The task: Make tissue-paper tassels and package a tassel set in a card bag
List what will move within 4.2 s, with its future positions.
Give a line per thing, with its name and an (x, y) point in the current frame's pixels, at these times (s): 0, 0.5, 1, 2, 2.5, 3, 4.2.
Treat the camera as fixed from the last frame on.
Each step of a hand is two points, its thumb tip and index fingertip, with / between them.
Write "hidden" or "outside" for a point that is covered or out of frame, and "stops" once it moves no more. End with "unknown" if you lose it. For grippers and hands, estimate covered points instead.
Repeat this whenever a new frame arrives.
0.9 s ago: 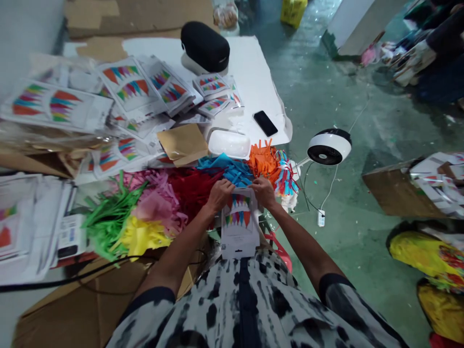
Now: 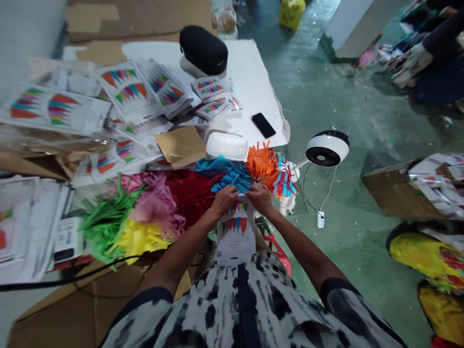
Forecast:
white printed card bag: (236, 227) (237, 226) (237, 225) (235, 220) (231, 211) (257, 185) (245, 203)
left hand: (236, 197)/(239, 197) (236, 194)/(237, 196) (238, 207)/(239, 194) (230, 211)/(231, 210) (200, 202)/(200, 195) (196, 196)/(187, 188) (206, 211)/(209, 201)
right hand: (247, 195)/(245, 195) (246, 192)/(243, 193) (246, 201)/(243, 193) (239, 198)/(239, 188) (251, 191)/(260, 194) (300, 185)/(301, 186) (291, 194)/(293, 192)

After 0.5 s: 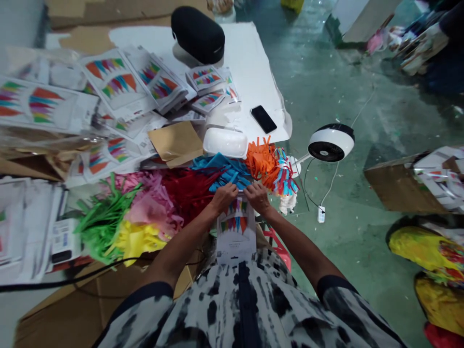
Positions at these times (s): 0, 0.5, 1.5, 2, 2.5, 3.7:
white printed card bag: (236, 225) (236, 225) (234, 221) (229, 213) (257, 187) (244, 207)
left hand: (235, 193)/(237, 194) (237, 207)/(238, 193) (228, 213)/(230, 210) (196, 205)/(196, 197) (190, 201)/(181, 191) (201, 218)/(205, 205)
right hand: (246, 191)/(243, 191) (245, 200)/(243, 191) (238, 199)/(237, 188) (250, 193)/(260, 195) (303, 188)/(304, 188) (293, 198)/(295, 195)

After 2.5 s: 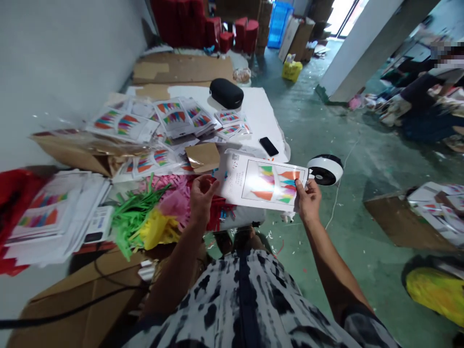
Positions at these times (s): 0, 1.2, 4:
white printed card bag: (264, 184) (255, 193) (256, 193)
left hand: (221, 183)/(212, 180) (227, 194)/(227, 191) (231, 176)/(228, 170)

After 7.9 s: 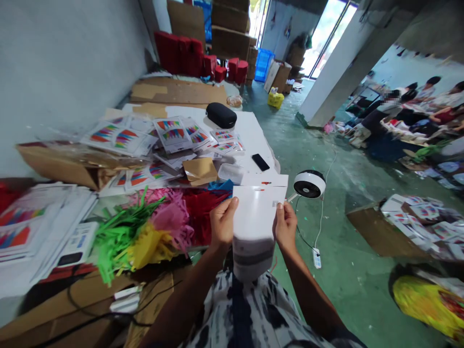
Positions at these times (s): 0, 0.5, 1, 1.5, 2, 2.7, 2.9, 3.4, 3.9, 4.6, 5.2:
white printed card bag: (256, 224) (246, 220) (247, 219) (244, 219) (246, 223) (245, 223) (243, 226) (244, 243) (248, 247) (254, 249) (256, 251)
left hand: (237, 201)/(242, 206) (221, 203)/(224, 217) (223, 205)/(220, 198) (220, 203)/(218, 197) (224, 208)/(220, 203) (224, 199)/(223, 195) (223, 200)/(220, 199) (227, 205)/(228, 201) (240, 209)/(233, 211) (257, 227)/(255, 213) (254, 235)/(256, 220)
right hand: (279, 205)/(274, 207) (266, 206)/(261, 201) (267, 203)/(272, 191) (266, 205)/(265, 196) (269, 204)/(267, 200) (269, 203)/(269, 197) (267, 203)/(266, 199) (265, 207)/(262, 199) (264, 210)/(263, 208) (260, 218)/(254, 204) (257, 219)/(253, 208)

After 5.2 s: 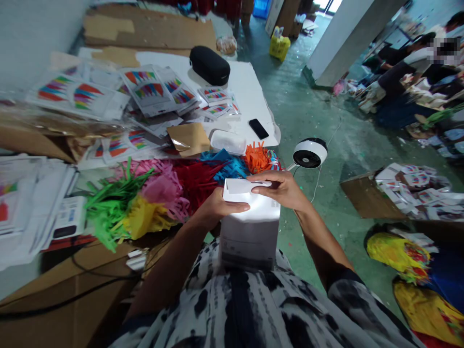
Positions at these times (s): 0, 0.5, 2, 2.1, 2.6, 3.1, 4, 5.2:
white printed card bag: (250, 224) (247, 225) (246, 224) (245, 224) (243, 222) (243, 218) (238, 189) (241, 191)
tan sticker sheet: (188, 139) (188, 139) (188, 139) (188, 139) (188, 139) (188, 139) (188, 139) (234, 170)
left hand: (248, 208)/(250, 193) (245, 207)/(247, 193) (243, 205)/(245, 191) (244, 206)/(245, 192) (231, 184)/(234, 187) (233, 182)/(235, 184) (186, 149)/(183, 150) (237, 148)/(238, 149)
right hand: (252, 192)/(248, 179) (247, 191)/(242, 180) (247, 190)/(240, 181) (246, 192)/(239, 182) (244, 192)/(237, 178) (246, 185)/(249, 186) (241, 158)/(244, 166) (249, 159)/(249, 159)

